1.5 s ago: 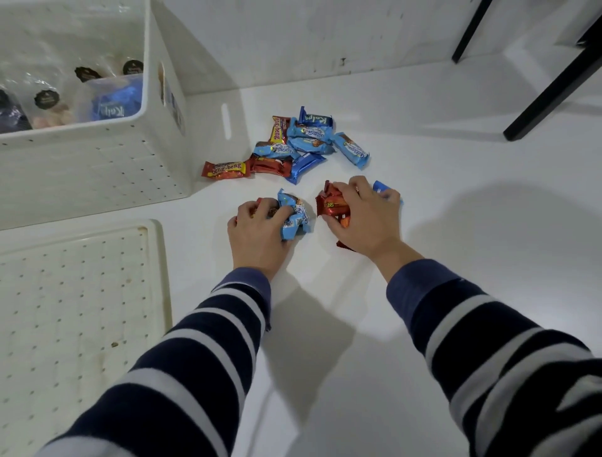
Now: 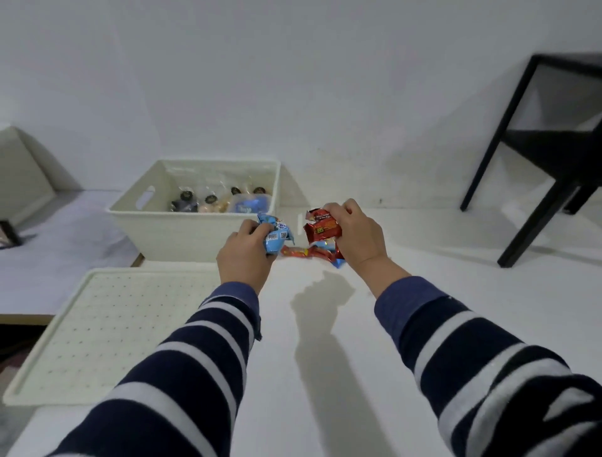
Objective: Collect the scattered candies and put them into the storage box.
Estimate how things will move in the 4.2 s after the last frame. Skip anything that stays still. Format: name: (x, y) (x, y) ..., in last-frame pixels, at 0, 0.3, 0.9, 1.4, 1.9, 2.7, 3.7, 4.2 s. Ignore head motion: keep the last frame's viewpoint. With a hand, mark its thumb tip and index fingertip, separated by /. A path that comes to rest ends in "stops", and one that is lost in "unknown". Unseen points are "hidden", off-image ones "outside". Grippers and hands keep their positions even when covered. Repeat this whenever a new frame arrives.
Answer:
bunch of light blue wrapped candies: (274, 235) (205, 176) (182, 206) (188, 211) (193, 216) stops
bunch of mostly red wrapped candies: (322, 226) (232, 167) (186, 199) (185, 214) stops
bunch of red, yellow and blue candy bars: (309, 253) (309, 253) (309, 253) (309, 253) (309, 253) (324, 248) (302, 262) (295, 276)
bunch of blue candy bars: (330, 252) (330, 252) (330, 252) (330, 252) (330, 252) (350, 245) (334, 259) (325, 273)
left hand: (274, 250)/(269, 230) (200, 185)/(195, 167) (177, 207)/(176, 203) (191, 204)/(195, 196) (307, 198)/(309, 191) (348, 256)/(338, 241) (308, 265)/(307, 259) (295, 284)/(298, 275)
right hand: (340, 229)/(328, 208) (255, 172)/(239, 150) (187, 209)/(193, 209) (207, 195)/(209, 187) (322, 195)/(325, 189) (344, 255)/(346, 239) (328, 268)/(328, 259) (321, 283)/(321, 274)

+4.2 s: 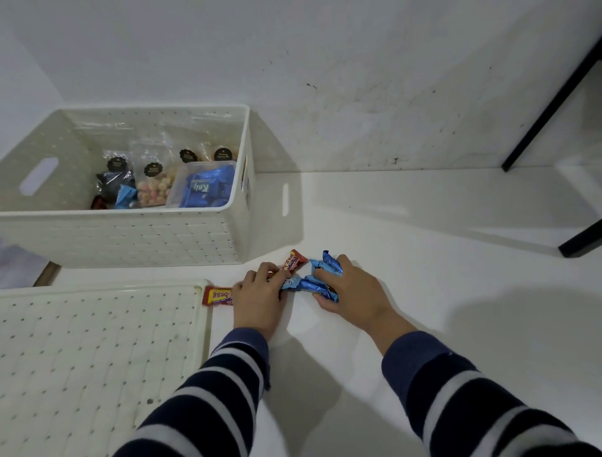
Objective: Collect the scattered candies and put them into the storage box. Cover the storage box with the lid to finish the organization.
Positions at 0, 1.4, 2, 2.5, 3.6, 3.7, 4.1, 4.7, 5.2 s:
bunch of red, yellow and blue candy bars: (280, 278) (273, 290) (296, 292) (315, 221) (84, 196) (84, 196) (84, 196) hidden hidden
bunch of blue candy bars: (323, 277) (308, 294) (333, 294) (362, 209) (77, 196) (77, 196) (77, 196) (77, 196) hidden
cream perforated box lid: (89, 369) (89, 369) (89, 369) (89, 369) (89, 369) (89, 369) (89, 369) (196, 320) (174, 259)
left hand: (281, 293)/(285, 280) (263, 295)/(271, 282) (280, 300)/(287, 287) (296, 227)/(309, 217) (69, 162)/(72, 127) (67, 167)/(79, 145) outside/(21, 221) outside outside
right hand: (317, 296)/(316, 280) (306, 311)/(305, 296) (333, 310)/(325, 291) (359, 223)/(351, 204) (100, 151)/(104, 133) (106, 166)/(113, 150) (63, 240)/(83, 219) (136, 403)/(191, 345) (78, 378)/(130, 312)

